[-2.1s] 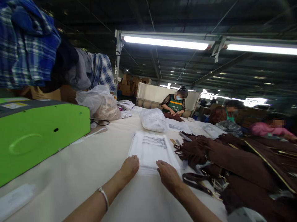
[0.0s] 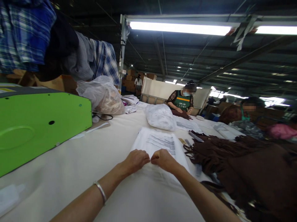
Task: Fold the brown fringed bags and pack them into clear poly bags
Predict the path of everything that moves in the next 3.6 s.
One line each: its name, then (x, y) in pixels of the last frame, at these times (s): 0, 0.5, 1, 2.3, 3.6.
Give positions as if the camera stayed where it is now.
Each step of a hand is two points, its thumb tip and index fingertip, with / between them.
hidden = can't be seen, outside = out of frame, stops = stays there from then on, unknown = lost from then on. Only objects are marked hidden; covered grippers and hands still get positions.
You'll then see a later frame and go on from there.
clear poly bag with printed text: (159, 153) (159, 151) (159, 153) (158, 166) (150, 198)
left hand: (149, 160)/(148, 162) (148, 161)/(148, 164) (149, 161)/(149, 163) (142, 163)/(145, 166) (100, 216)/(111, 203)
right hand: (153, 161)/(151, 163) (153, 167)/(153, 165) (153, 166)/(153, 164) (148, 167)/(149, 168) outside

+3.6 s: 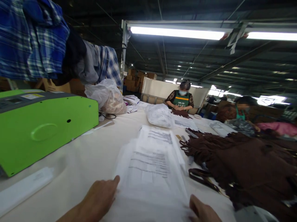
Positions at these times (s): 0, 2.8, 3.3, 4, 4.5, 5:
clear poly bag with printed text: (149, 180) hidden hidden outside outside outside

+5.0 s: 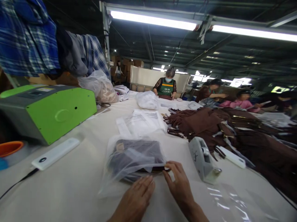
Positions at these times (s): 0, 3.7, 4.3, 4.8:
clear poly bag with printed text: (135, 163) (142, 158) (139, 173) (141, 174)
folded brown fringed bag with tag: (137, 159) (144, 149) (140, 160) (140, 160)
right hand: (164, 172)/(162, 168) (139, 158)/(136, 150) (165, 207)/(161, 197) (181, 180)/(180, 176)

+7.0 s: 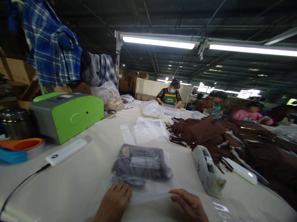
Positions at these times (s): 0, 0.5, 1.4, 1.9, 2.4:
clear poly bag with printed text: (141, 173) (141, 167) (141, 166) hidden hidden
left hand: (123, 196)/(129, 196) (112, 164)/(111, 172) (148, 195)/(152, 175) unknown
right hand: (175, 196)/(170, 195) (170, 170)/(171, 179) (180, 176)/(180, 173) (214, 165)/(215, 172) (226, 181)/(229, 190)

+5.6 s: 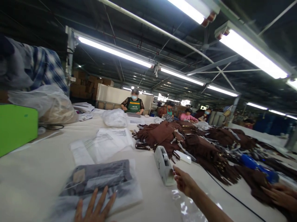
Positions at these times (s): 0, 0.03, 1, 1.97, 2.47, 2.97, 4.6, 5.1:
clear poly bag with printed text: hidden hidden (100, 193) hidden hidden (94, 191) (99, 187) (97, 190)
strip of clear tape: (172, 167) (171, 168) (114, 198) hidden hidden hidden hidden hidden

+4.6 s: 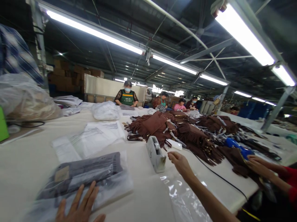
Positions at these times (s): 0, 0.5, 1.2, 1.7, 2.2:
clear poly bag with printed text: (86, 183) (85, 186) (83, 191) (91, 193) (88, 194)
strip of clear tape: hidden (160, 151) (165, 177) (43, 217) (46, 217)
right hand: (168, 156)/(168, 161) (159, 145)/(159, 147) (162, 170)/(167, 173) (47, 220)/(50, 221) (46, 218)/(54, 198)

